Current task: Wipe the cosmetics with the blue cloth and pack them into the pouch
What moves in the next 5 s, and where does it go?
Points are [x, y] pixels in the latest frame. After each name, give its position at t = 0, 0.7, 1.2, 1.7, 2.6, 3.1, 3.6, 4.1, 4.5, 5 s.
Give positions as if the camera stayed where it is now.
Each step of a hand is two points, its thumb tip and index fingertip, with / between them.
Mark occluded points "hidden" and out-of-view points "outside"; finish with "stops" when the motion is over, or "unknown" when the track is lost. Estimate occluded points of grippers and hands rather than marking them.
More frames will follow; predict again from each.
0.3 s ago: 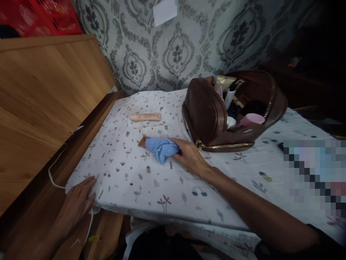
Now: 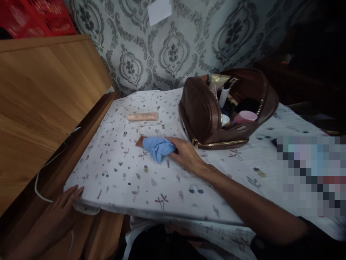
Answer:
blue cloth: [158, 148] [170, 146] [150, 143] [143, 141] [144, 145] [145, 142] [162, 142] [150, 138] [146, 141] [170, 145]
metallic rose-gold tube: [154, 144] [158, 143] [157, 143] [156, 141] [156, 140] [158, 140] [161, 141] [161, 140] [160, 138] [164, 142]
left hand: [69, 207]/[82, 190] [173, 146]/[172, 144] [153, 135]/[150, 140] [144, 129]/[144, 132] [145, 129]/[140, 138] [143, 128]/[144, 131] [165, 147]/[166, 138] [153, 141]/[149, 140] [153, 138]/[148, 140] [170, 149]/[172, 135]
right hand: [170, 151]/[162, 140] [170, 149]/[172, 124] [169, 148]/[166, 141] [167, 143]/[166, 139] [167, 142]/[169, 136] [167, 140]/[171, 136] [169, 136]/[171, 141] [171, 133]/[174, 141] [170, 136]/[169, 134] [170, 133]/[172, 140]

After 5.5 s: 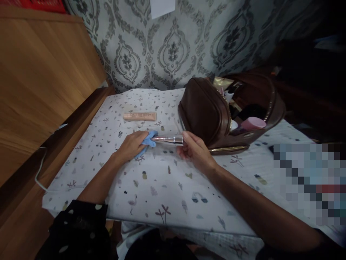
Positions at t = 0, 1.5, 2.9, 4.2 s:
blue cloth: [148, 142] [148, 149] [146, 147] [144, 142]
metallic rose-gold tube: [164, 139] [172, 163] [172, 158] [164, 144]
left hand: [149, 140]/[148, 141] [156, 140]/[156, 141] [146, 130]/[144, 139] [144, 128]/[147, 124]
right hand: [180, 132]/[181, 142] [168, 165]/[167, 167] [171, 147]/[166, 152] [172, 142]/[178, 153]

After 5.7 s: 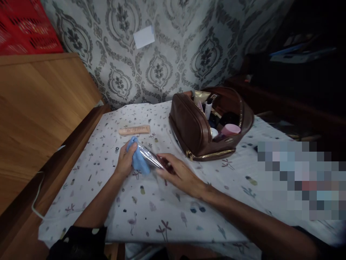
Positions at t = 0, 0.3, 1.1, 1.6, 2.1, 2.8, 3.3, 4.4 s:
blue cloth: [138, 157] [139, 158] [140, 159] [141, 162] [141, 160] [142, 164] [146, 170] [146, 174]
metallic rose-gold tube: [154, 159] [156, 161] [155, 164] [156, 168] [156, 168] [157, 175] [156, 191] [158, 162]
left hand: [136, 142]/[136, 149] [137, 142]/[135, 150] [137, 140]/[140, 149] [139, 148]/[142, 148] [137, 145]/[140, 150] [142, 149]/[147, 147] [145, 150]/[151, 157] [153, 156]/[161, 148]
right hand: [154, 171]/[155, 161] [157, 170]/[153, 161] [157, 164]/[151, 172] [156, 168]/[153, 173] [156, 183]/[149, 172] [158, 170]/[152, 171] [155, 183]/[148, 180] [160, 162]/[158, 156]

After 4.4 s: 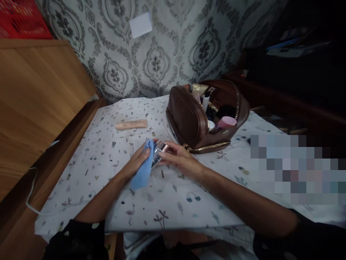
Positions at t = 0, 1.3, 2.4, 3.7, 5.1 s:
blue cloth: [144, 166] [138, 157] [163, 148] [201, 114] [201, 114]
metallic rose-gold tube: [155, 155] [157, 161] [235, 94] [206, 105] [204, 106]
left hand: [151, 148]/[158, 141] [146, 150]/[152, 148] [170, 138]/[167, 142] [213, 107]/[203, 109] [213, 105]/[209, 104]
right hand: [158, 154]/[156, 149] [181, 174]/[176, 158] [271, 99]/[275, 98] [224, 115]/[227, 110] [214, 102]/[225, 110]

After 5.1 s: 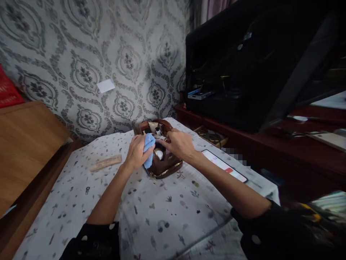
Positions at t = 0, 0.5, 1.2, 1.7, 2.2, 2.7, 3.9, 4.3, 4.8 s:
blue cloth: [149, 149] [149, 149] [159, 144] [135, 130] [114, 158] [104, 166] [117, 187] [121, 185] [120, 188]
peach cosmetic tube: [106, 163] [106, 163] [106, 163] [106, 163] [106, 163] [108, 166] [121, 186] stops
left hand: [153, 144]/[153, 141] [153, 142]/[151, 144] [161, 138]/[159, 139] [132, 121]/[135, 125] [112, 151]/[112, 151] [104, 158]/[102, 160] [119, 174]/[115, 180] [120, 175]/[119, 182] [115, 174]/[116, 183]
right hand: [157, 139]/[167, 142] [158, 140]/[165, 139] [164, 143]/[166, 145] [168, 137]/[165, 138] [150, 173]/[147, 172] [133, 187]/[127, 181] [127, 185]/[128, 174] [124, 199]/[124, 179] [133, 196]/[125, 173]

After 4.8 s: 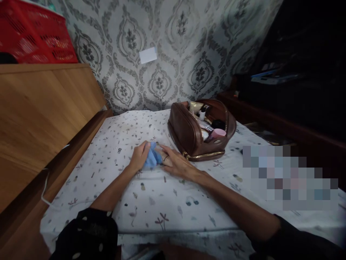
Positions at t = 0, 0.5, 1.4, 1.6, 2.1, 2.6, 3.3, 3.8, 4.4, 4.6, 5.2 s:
blue cloth: [152, 156] [165, 153] [145, 152] [161, 159] [155, 162] [143, 153] [152, 161] [143, 159] [154, 169] [154, 169] [145, 161]
peach cosmetic tube: [157, 155] [167, 158] [161, 154] [167, 156] [156, 152] [157, 151] [158, 153] [157, 155] [149, 158] [148, 159] [154, 160]
left hand: [150, 142]/[148, 152] [165, 156]/[167, 150] [145, 143]/[145, 145] [162, 146]/[162, 147] [158, 147]/[156, 150] [142, 140]/[141, 146] [154, 147]/[151, 151] [145, 145]/[140, 151] [160, 152]/[158, 159] [161, 152]/[157, 159] [150, 145]/[146, 151]
right hand: [162, 168]/[158, 145] [165, 164]/[165, 156] [166, 163]/[165, 158] [167, 162]/[163, 156] [161, 157]/[164, 158] [163, 157]/[162, 155] [163, 159]/[162, 153] [164, 158]/[161, 149] [161, 163]/[160, 154] [161, 163]/[161, 158] [163, 165]/[162, 162]

